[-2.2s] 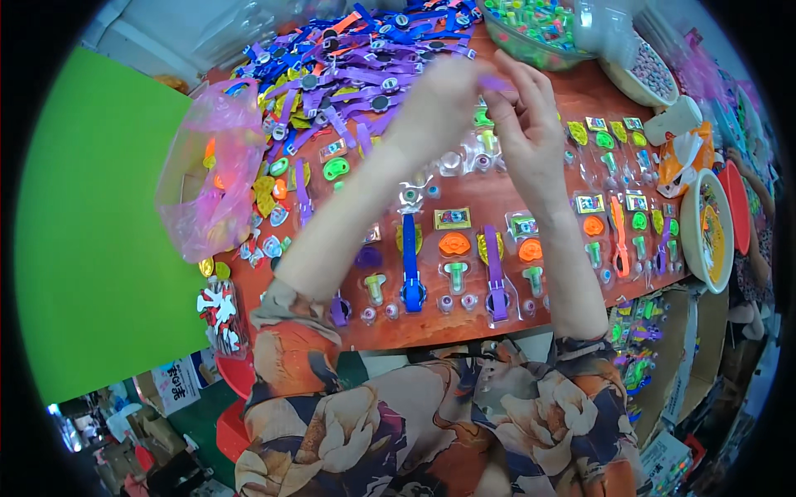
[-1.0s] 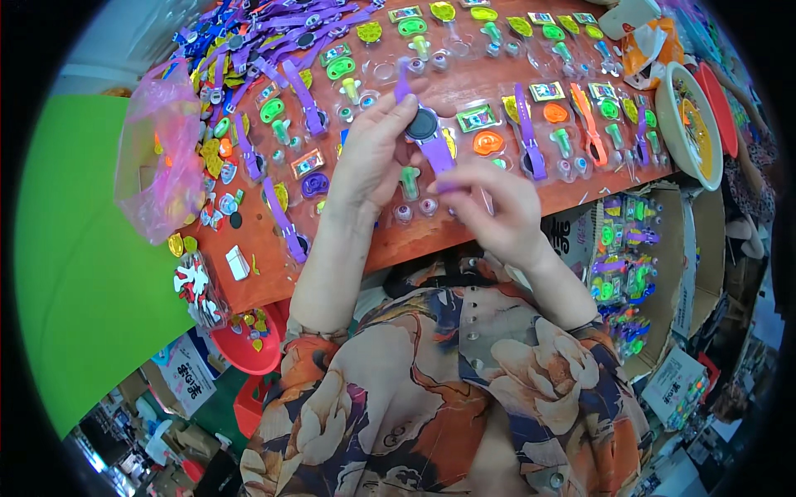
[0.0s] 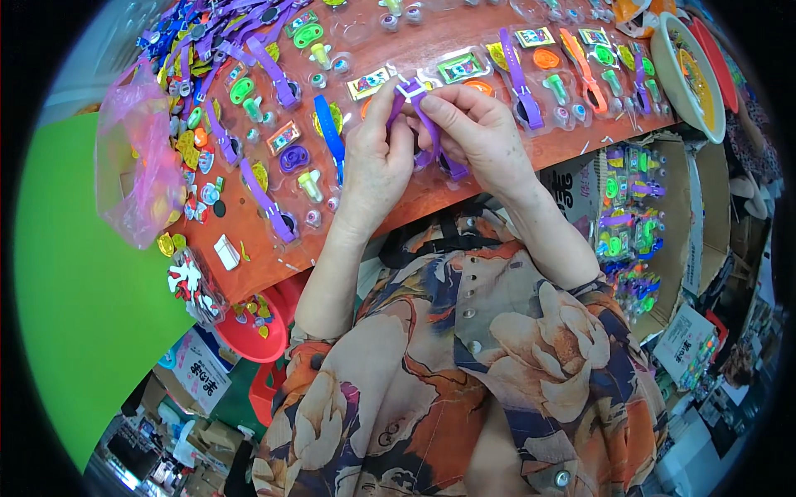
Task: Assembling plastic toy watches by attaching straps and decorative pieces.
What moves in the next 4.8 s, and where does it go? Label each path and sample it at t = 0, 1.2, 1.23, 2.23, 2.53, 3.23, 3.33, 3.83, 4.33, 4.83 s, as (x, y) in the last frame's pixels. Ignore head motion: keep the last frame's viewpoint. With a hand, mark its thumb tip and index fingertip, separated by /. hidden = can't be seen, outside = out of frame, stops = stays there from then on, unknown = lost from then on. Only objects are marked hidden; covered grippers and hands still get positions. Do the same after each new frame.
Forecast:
purple toy watch: (414, 118) (447, 140) (451, 134) (345, 18) stops
purple toy watch: hidden hidden hidden hidden hidden hidden hidden outside outside (406, 103)
left hand: (403, 116)/(404, 80) (428, 147)/(424, 113) (431, 149)/(426, 119) (337, 33)/(335, 30) (344, 35)/(342, 26) (280, 20)/(279, 17) (280, 20)/(278, 15) outside (309, 23)/(347, 5) (392, 59)/(368, 40)
right hand: (430, 103)/(416, 106) (456, 121)/(433, 97) (464, 124)/(437, 96) (348, 15)/(356, 6) (353, 18)/(360, 16) (367, 23)/(366, 11) (376, 19)/(375, 8) (393, 8)/outside (385, 51)/(358, 18) (429, 133)/(422, 113)

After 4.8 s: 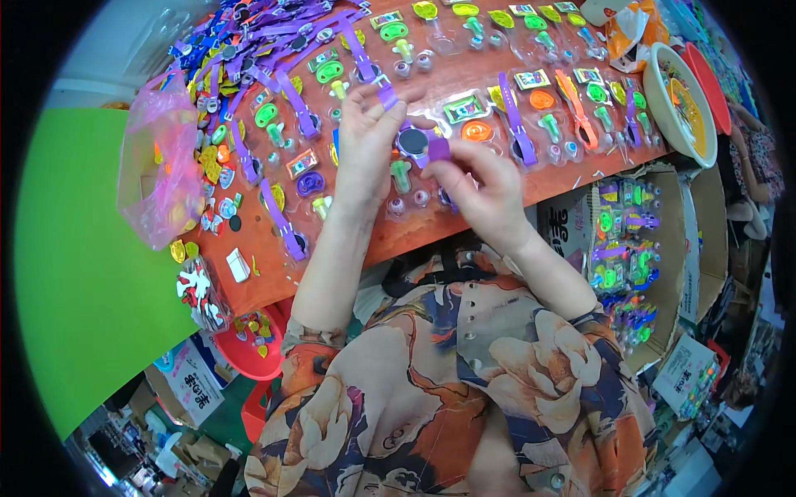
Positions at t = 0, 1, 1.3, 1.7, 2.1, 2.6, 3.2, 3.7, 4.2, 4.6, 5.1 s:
purple toy watch: (413, 140) (412, 151) (410, 144) (417, 142) (460, 163) (462, 82) (443, 36) (444, 41) (437, 36) (436, 30) hidden
purple toy watch: hidden hidden hidden hidden hidden hidden hidden hidden hidden (284, 31) outside
left hand: (402, 101)/(383, 82) (401, 156)/(403, 137) (418, 172)/(415, 165) (423, 154)/(407, 123) (446, 172)/(440, 151) (459, 100)/(449, 89) (304, 78)/(304, 75) (296, 62)/(292, 62) (294, 64)/(288, 64) (285, 44)/(280, 45) outside
right hand: (431, 168)/(426, 150) (424, 134)/(417, 141) (421, 159)/(422, 141) (425, 170)/(424, 145) (529, 80)/(507, 82) (477, 68)/(473, 63) (444, 26)/(445, 19) (449, 25)/(450, 17) (452, 52)/(446, 45) (447, 49)/(444, 44) (402, 12)/outside

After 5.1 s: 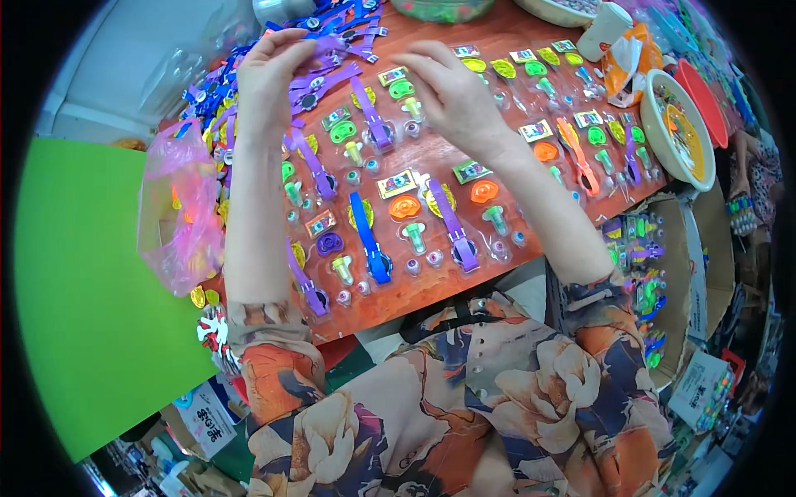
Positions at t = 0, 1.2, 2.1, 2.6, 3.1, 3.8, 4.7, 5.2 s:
purple toy watch: (323, 50) (461, 214) (449, 223) (448, 228) (449, 233) (448, 233) (463, 218) (475, 200)
left hand: (309, 45)/(306, 36) (443, 182)/(442, 166) (423, 204)/(428, 192) (427, 211)/(429, 184) (430, 214)/(425, 184) (431, 219)/(423, 190) (448, 232)/(444, 212) (481, 209)/(472, 186)
right hand: (412, 78)/(402, 57) (481, 211)/(473, 213) (466, 210)/(462, 221) (455, 209)/(449, 218) (456, 210)/(449, 219) (455, 209)/(445, 219) (487, 187)/(462, 174) (523, 168)/(492, 164)

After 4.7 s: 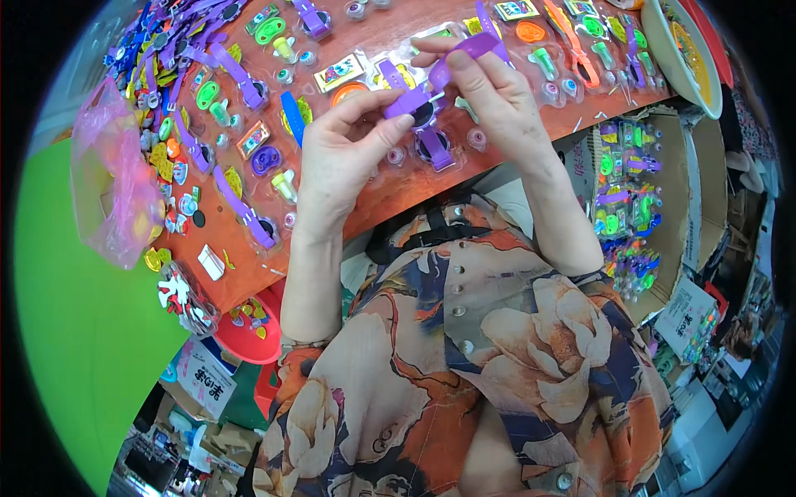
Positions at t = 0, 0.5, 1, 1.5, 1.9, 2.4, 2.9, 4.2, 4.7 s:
purple toy watch: (425, 102) (440, 78) (454, 52) outside outside outside stops
purple toy watch: hidden hidden hidden hidden hidden hidden hidden (466, 108) (452, 132)
left hand: (407, 122)/(399, 97) (449, 87)/(435, 63) (453, 56)/(458, 66) outside (380, 7)/(387, 5) (234, 9)/(234, 9) outside (399, 72)/(437, 73) (441, 98)/(442, 61)
right hand: (455, 56)/(419, 43) (507, 32)/(461, 30) (498, 38)/(492, 28) outside outside outside (513, 5)/outside (447, 172)/(439, 153) (479, 124)/(459, 117)

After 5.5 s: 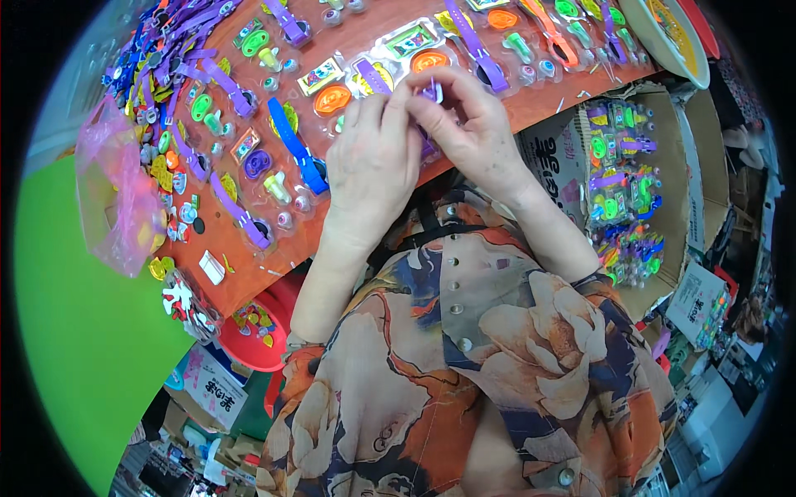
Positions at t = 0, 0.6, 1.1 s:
purple toy watch: (425, 99) (443, 82) outside
left hand: (415, 125)/(403, 86) (418, 103)/(412, 77) (460, 108)/(462, 81)
right hand: (413, 104)/(411, 89) (511, 57)/(485, 41) outside

